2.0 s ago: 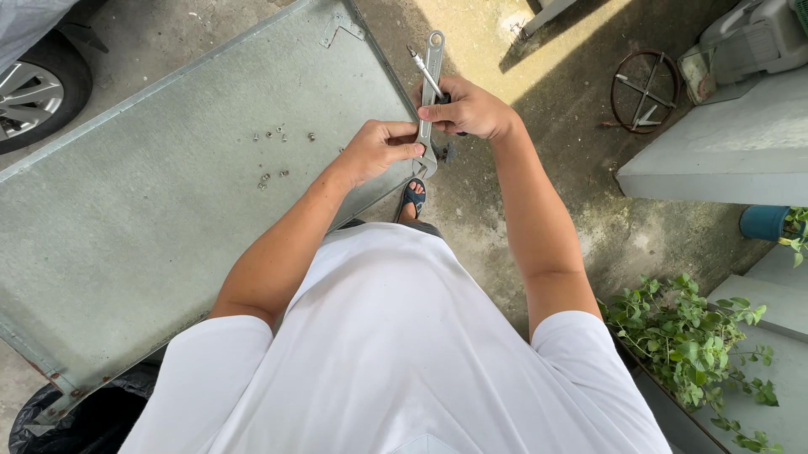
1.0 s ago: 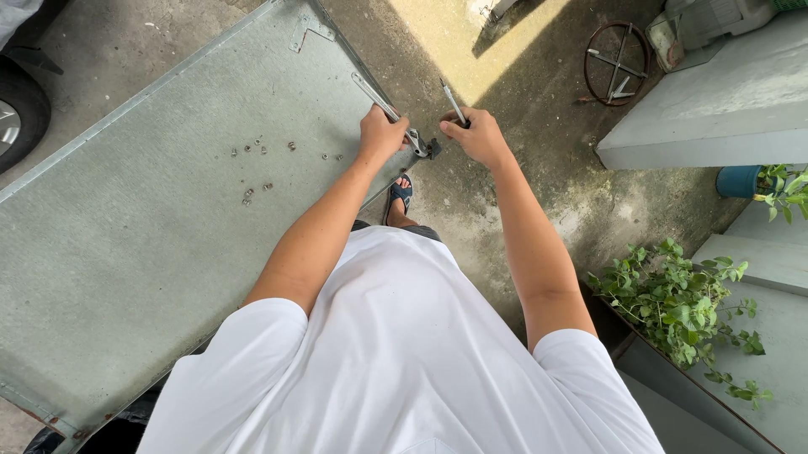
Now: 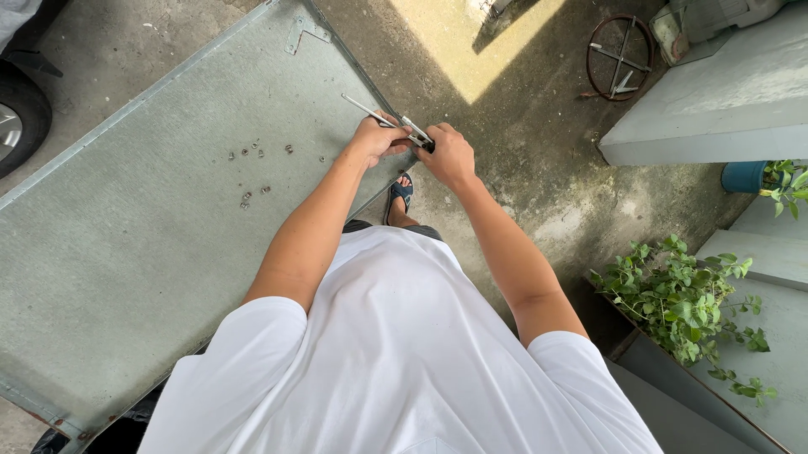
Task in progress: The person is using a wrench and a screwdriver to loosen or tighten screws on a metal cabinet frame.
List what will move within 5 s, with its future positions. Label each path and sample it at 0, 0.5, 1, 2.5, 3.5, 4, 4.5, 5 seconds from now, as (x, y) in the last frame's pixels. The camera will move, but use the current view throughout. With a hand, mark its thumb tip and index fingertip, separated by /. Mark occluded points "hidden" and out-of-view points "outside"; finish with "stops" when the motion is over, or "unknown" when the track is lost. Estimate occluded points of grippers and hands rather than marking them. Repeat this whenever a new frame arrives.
silver adjustable wrench: (384, 121) (386, 125) (393, 119) (424, 115) (440, 100) (442, 98) (445, 95) (431, 94)
black-handled screwdriver: (425, 139) (420, 141) (471, 146) (451, 109) (501, 117) (500, 114) stops
left hand: (409, 128)/(397, 122) (390, 108)/(365, 61) (402, 132)/(397, 129) (417, 109)/(428, 93) (417, 79)/(438, 95) (417, 67)/(432, 78) (419, 69)/(437, 81) (406, 68)/(423, 77)
right hand: (418, 152)/(425, 141) (416, 152)/(425, 148) (450, 148)/(450, 143) (432, 126)/(423, 120) (506, 121)/(493, 121) (501, 118)/(492, 119) (499, 122)/(492, 120) (495, 121)/(493, 112)

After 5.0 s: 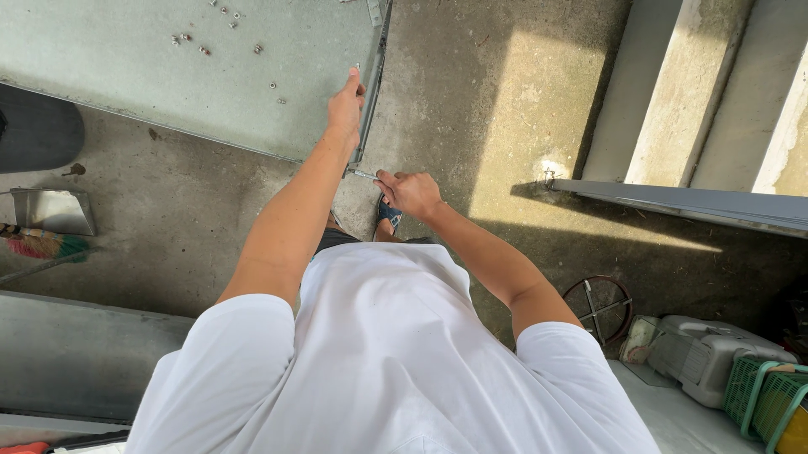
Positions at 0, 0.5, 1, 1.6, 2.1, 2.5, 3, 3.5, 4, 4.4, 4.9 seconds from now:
silver adjustable wrench: (355, 111) (353, 120) (353, 122) (355, 124) stops
black-handled screwdriver: (383, 179) (382, 183) (386, 177) (394, 181) (397, 187) (398, 178) (398, 183) (399, 184) (398, 181) (398, 178) (397, 185)
left hand: (353, 68)/(363, 93) (349, 77)/(362, 96) (354, 82)/(365, 95) (357, 101)/(364, 104) (357, 101)/(363, 105) (358, 102)/(364, 107) stops
right hand: (375, 185)/(382, 178) (376, 188)/(384, 181) (387, 187)/(382, 173) (393, 186)/(391, 182) (397, 181)/(396, 196) (400, 180)/(401, 175) (402, 175)/(400, 177) (406, 174)/(406, 186) (408, 167)/(405, 186) (403, 175)/(400, 176) (401, 176)/(401, 192)

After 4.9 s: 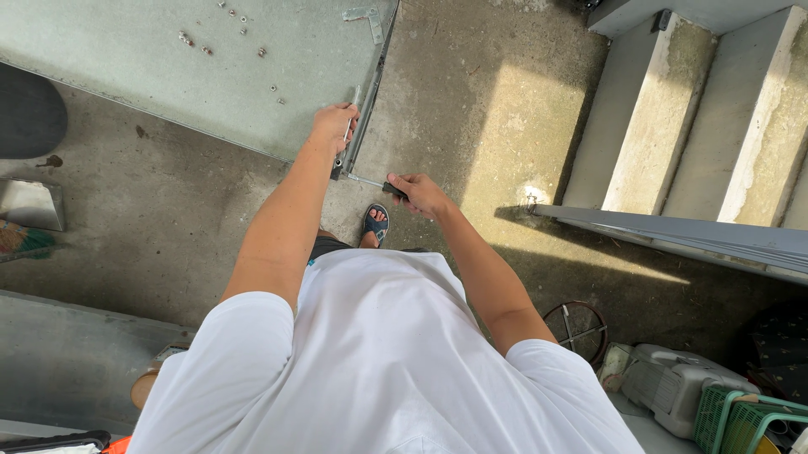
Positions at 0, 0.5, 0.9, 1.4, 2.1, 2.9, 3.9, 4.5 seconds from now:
silver adjustable wrench: (347, 129) (346, 126) (346, 126) (346, 124) (347, 120) (347, 120) (347, 118) (338, 99)
black-handled screwdriver: (384, 185) (382, 181) (381, 183) (383, 178) (363, 159) (364, 155) (363, 149) (375, 128)
left hand: (355, 106)/(356, 104) (355, 106)/(355, 104) (355, 105)/(355, 103) (356, 103)/(356, 102) (351, 95)/(352, 92) (352, 96)/(352, 93) (352, 95)/(352, 92) (339, 75)/(340, 64)
right hand: (389, 177)/(387, 193) (384, 175)/(384, 183) (385, 177)/(379, 179) (381, 190)/(380, 174) (345, 166)/(345, 165) (345, 164)/(346, 162) (344, 164)/(346, 160) (352, 140)/(359, 137)

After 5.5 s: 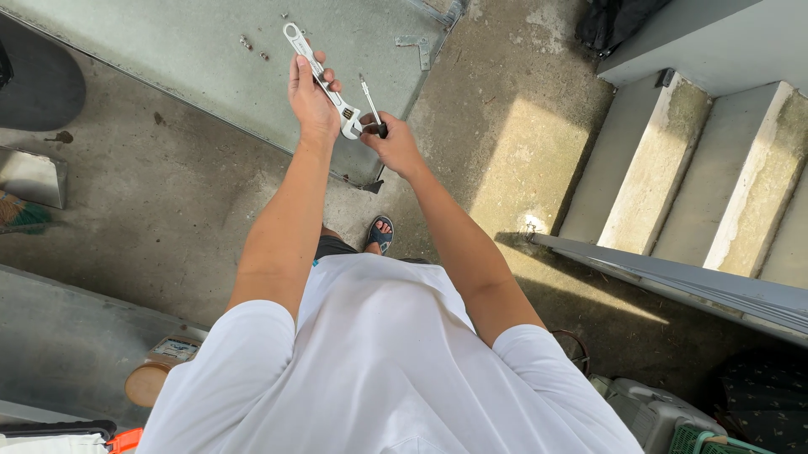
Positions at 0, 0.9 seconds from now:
silver adjustable wrench: (323, 82) (368, 164)
black-handled screwdriver: (376, 116) (398, 181)
left hand: (299, 56)/(308, 42) (369, 188)/(368, 175)
right hand: (361, 136)/(363, 122) (381, 193)/(380, 184)

